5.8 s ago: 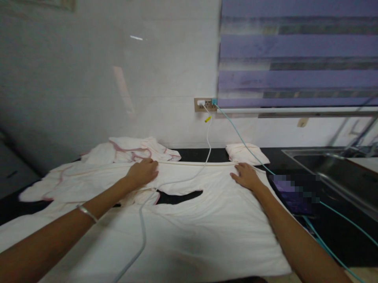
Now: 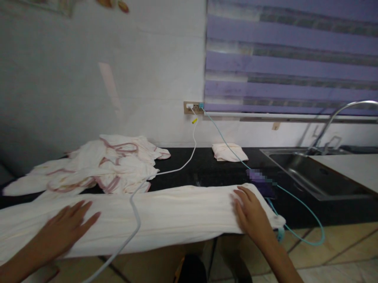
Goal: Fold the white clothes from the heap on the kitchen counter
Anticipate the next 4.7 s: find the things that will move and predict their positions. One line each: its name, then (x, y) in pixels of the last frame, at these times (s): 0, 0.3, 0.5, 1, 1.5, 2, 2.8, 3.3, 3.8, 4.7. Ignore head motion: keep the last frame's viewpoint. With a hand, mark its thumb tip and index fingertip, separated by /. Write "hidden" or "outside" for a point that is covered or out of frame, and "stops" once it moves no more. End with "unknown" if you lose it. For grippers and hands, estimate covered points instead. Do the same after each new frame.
white pants: (148, 220) (148, 220) (148, 220) (169, 212) (169, 207) (164, 204) (170, 193) (170, 193) (170, 193) (188, 202)
left hand: (79, 232)/(96, 221) (151, 205)/(154, 196) (203, 202)/(203, 193) (258, 194)/(246, 190) (249, 192)/(244, 190) (249, 190)/(242, 190) (245, 189)/(242, 189) (244, 188)/(241, 189) (245, 171)/(245, 174) (252, 193)/(246, 191)
right hand: (237, 203)/(233, 192) (238, 218)/(233, 204) (237, 219)/(232, 203) (237, 218)/(231, 201) (238, 217)/(232, 201) (193, 230)/(191, 213) (202, 215)/(197, 213) (204, 205)/(198, 203) (191, 208)/(195, 199) (274, 224)/(279, 236)

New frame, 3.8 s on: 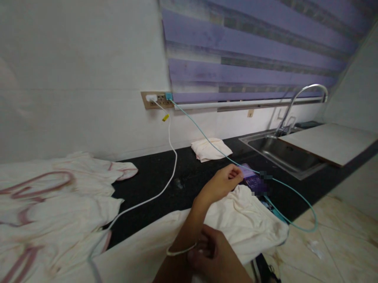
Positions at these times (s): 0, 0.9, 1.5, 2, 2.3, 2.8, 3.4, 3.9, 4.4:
white pants: (159, 248) (181, 246) (208, 248) (212, 250) (212, 249) (215, 255) (220, 252) (220, 251) (219, 247)
left hand: (243, 176)/(242, 177) (250, 195)/(241, 192) (254, 195)/(246, 186) (254, 194)/(253, 190) (253, 187)/(246, 194) (262, 202)/(260, 192) (255, 188)/(257, 190) (256, 193)/(253, 195) (252, 189)/(250, 194)
right hand: (188, 255)/(189, 230) (284, 228)/(286, 235) (268, 238)/(270, 235) (268, 223)/(270, 207) (270, 220)/(268, 214) (263, 223)/(267, 224) (274, 225)/(270, 232) (282, 220)/(270, 224) (284, 220)/(270, 223)

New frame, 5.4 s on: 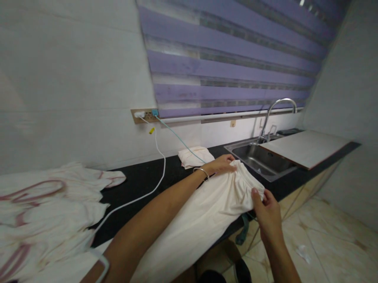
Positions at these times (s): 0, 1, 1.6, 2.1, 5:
white pants: (186, 228) (129, 271) (155, 251) (124, 241) (119, 259)
left hand: (237, 170)/(237, 165) (141, 236)/(158, 230) (161, 244)/(161, 221) (174, 228)/(177, 208) (107, 272)/(119, 256)
right hand: (253, 189)/(254, 189) (173, 279)/(164, 255) (169, 251)/(161, 238) (180, 220)/(182, 203) (203, 215)/(200, 200)

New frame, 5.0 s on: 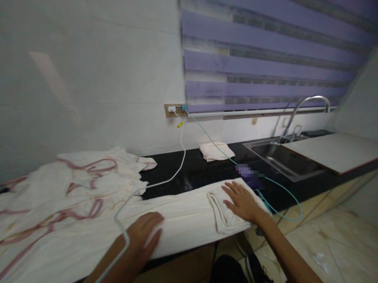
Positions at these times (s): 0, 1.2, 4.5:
white pants: (165, 222) (182, 207) (202, 201)
left hand: (159, 229)/(165, 220) (225, 199)/(225, 192) (204, 175)/(211, 175)

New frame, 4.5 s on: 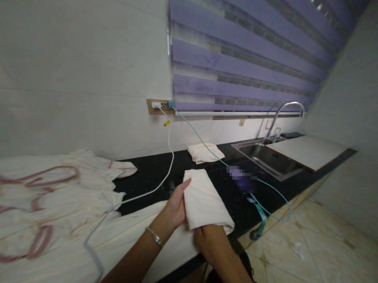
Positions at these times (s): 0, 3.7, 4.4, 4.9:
white pants: (195, 212) (201, 225) (195, 230) (165, 242)
left hand: (196, 181)/(203, 181) (200, 194)/(205, 195) (186, 196)/(181, 191) (218, 229)/(218, 205)
right hand: (190, 216)/(192, 209) (212, 239)/(213, 236) (223, 245)/(219, 243) unknown

